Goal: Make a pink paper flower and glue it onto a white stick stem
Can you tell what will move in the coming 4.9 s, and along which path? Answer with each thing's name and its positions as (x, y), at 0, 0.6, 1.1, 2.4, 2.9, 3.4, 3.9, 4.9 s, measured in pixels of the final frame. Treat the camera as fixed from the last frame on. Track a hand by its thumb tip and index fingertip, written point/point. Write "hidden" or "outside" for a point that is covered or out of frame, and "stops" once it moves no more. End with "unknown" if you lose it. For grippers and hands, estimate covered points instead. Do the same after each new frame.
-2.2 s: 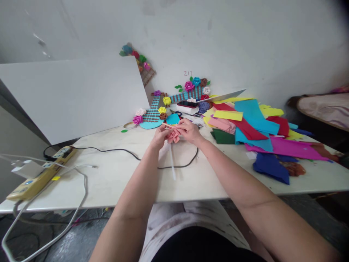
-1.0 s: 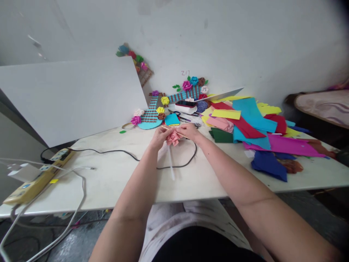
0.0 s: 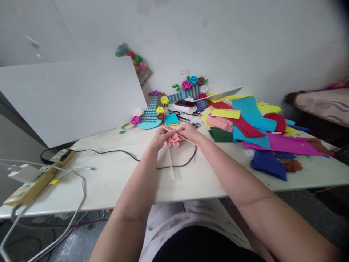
left hand: (176, 130)/(173, 134) (170, 126)/(166, 130) (170, 127)/(167, 130) (169, 131)/(170, 131) (170, 131)/(171, 132) (169, 131)/(171, 132) (170, 128)/(169, 135) (171, 127)/(172, 136)
right hand: (175, 132)/(178, 134) (175, 128)/(173, 126) (174, 131)/(170, 129) (175, 129)/(170, 129) (174, 130)/(169, 130) stops

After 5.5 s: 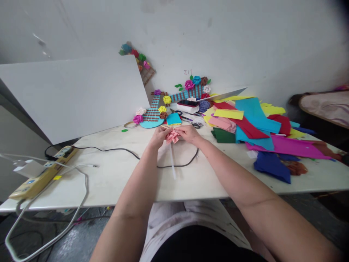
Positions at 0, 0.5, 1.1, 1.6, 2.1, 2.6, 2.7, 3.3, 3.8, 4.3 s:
pink paper flower: (173, 138) (173, 138) (172, 136) (171, 137) (171, 137) (171, 136) (170, 136) (170, 135) (169, 133) (167, 133)
left hand: (175, 128)/(173, 137) (175, 129)/(173, 136) (173, 129)/(173, 135) (171, 127)/(169, 135) (172, 127)/(170, 136) (172, 127)/(171, 134) (172, 127)/(171, 134) (172, 127)/(169, 133) (171, 125)/(170, 131) (167, 124)/(165, 128)

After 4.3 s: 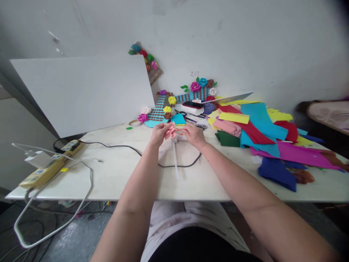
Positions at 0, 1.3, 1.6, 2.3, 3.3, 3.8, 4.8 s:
pink paper flower: (171, 132) (170, 131) (173, 133) (173, 132) (175, 135) (176, 137) (178, 138)
thin white stick: (179, 129) (194, 123) (197, 126) hidden (185, 128) stops
left hand: (172, 124)/(170, 128) (170, 122)/(167, 127) (175, 124)/(172, 128) (173, 123)/(170, 128) (171, 127)/(173, 129) (176, 132)/(178, 132) (179, 132)/(180, 132)
right hand: (182, 130)/(182, 130) (196, 126)/(197, 127) (201, 131)/(201, 132) (194, 130)/(192, 129) (184, 129)/(183, 129) (181, 129)/(179, 129) (181, 130)/(179, 131)

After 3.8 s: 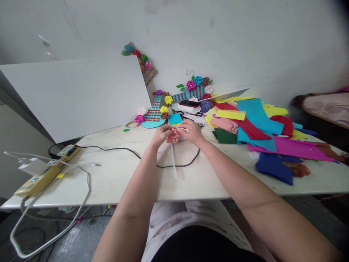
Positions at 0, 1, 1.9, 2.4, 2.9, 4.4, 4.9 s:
left hand: (173, 132)/(175, 131) (176, 131)/(177, 132) (172, 129)/(176, 132) (171, 130)/(173, 123) (175, 133)/(173, 123) (179, 134)/(177, 125) (180, 134)/(177, 126)
right hand: (178, 129)/(176, 128) (178, 129)/(176, 131) (179, 129)/(180, 133) (181, 127)/(183, 130) stops

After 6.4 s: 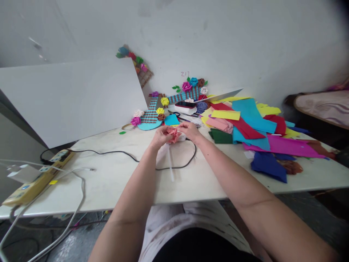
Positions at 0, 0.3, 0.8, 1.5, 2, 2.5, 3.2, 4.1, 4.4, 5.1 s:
right hand: (178, 129)/(178, 130) (178, 131)/(177, 132) (177, 131)/(176, 133) (179, 132)/(177, 132) (177, 133)/(176, 133) (176, 129)/(175, 130) (172, 130)/(171, 132) (173, 133)/(171, 134) (173, 134)/(172, 135) (175, 130)/(176, 131)

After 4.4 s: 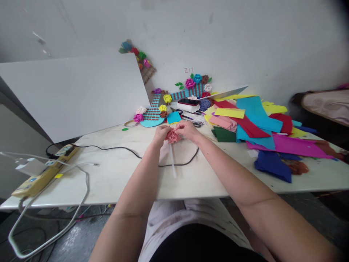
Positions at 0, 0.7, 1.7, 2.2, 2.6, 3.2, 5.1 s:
left hand: (173, 128)/(170, 132) (177, 130)/(176, 125) (177, 130)/(175, 126) (176, 132)/(175, 129) (175, 132)/(175, 130) (178, 131)/(175, 128) (173, 129)/(172, 127)

